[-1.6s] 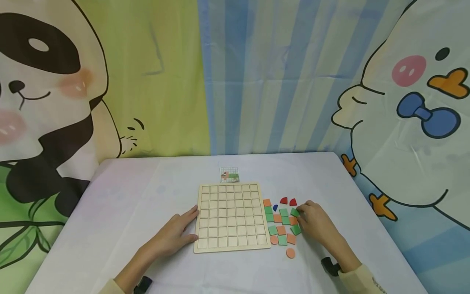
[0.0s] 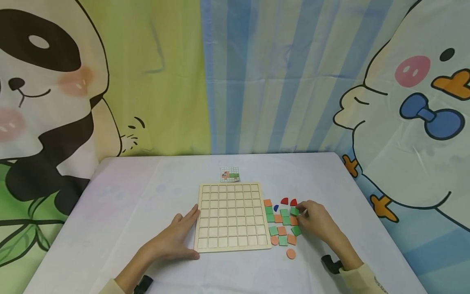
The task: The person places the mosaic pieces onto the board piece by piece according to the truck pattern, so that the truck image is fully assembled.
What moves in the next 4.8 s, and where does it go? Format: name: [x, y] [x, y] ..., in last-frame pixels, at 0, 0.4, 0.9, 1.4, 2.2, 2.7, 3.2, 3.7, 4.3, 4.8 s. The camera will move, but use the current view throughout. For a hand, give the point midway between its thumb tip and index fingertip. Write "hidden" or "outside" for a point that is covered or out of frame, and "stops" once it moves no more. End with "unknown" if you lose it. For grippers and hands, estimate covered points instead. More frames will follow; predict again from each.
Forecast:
green square tile: [295, 212] [287, 210] [276, 210] [269, 210] [263, 210] [261, 210] stops
right hand: [296, 216] [288, 215] [277, 213] [270, 213] [262, 212] [261, 213] [259, 213] [258, 213] [269, 210] [282, 215]

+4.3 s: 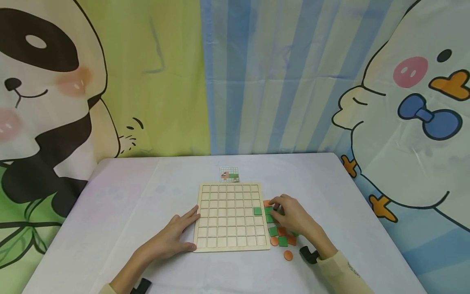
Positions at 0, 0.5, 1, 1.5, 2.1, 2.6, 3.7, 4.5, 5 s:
green square tile: [283, 214] [283, 214] [283, 214] [283, 212] [284, 211] [284, 212] [277, 211] [267, 216] [261, 219]
right hand: [269, 211] [282, 216] [285, 216] [285, 215] [285, 214] [286, 215] [279, 214] [267, 220] [261, 223]

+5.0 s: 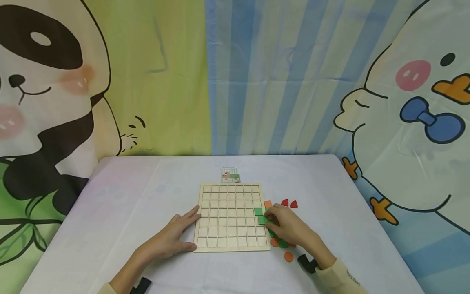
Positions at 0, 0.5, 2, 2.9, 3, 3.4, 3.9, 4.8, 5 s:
right hand: [262, 224] [262, 224] [262, 224] [275, 218] [278, 219] [287, 225] [293, 233] [296, 237] [297, 239]

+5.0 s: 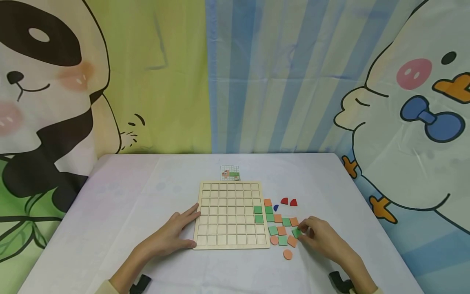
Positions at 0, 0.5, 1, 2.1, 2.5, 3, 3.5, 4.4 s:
green square tile: [297, 233] [297, 233] [297, 233] [297, 230] [289, 221] [281, 216] [272, 213] [260, 211]
right hand: [296, 237] [297, 236] [297, 237] [298, 233] [291, 226] [281, 221] [273, 218] [261, 216]

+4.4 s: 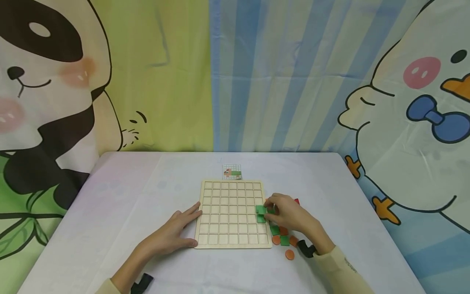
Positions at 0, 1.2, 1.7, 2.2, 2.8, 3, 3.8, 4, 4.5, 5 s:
green square tile: [262, 211] [252, 209] stops
right hand: [263, 216] [252, 213] [252, 212] [252, 213] [259, 211] [264, 212] [282, 220] [285, 222] [288, 224] [289, 225]

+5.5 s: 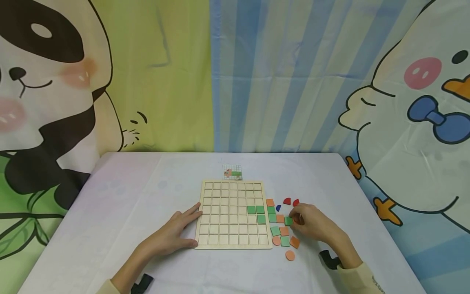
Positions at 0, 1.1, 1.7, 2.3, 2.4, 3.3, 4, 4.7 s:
green square tile: [289, 221] [273, 217] [261, 217] [253, 219] stops
right hand: [288, 226] [272, 221] [261, 222] [253, 223] [253, 223] [253, 224] [253, 223] [271, 219]

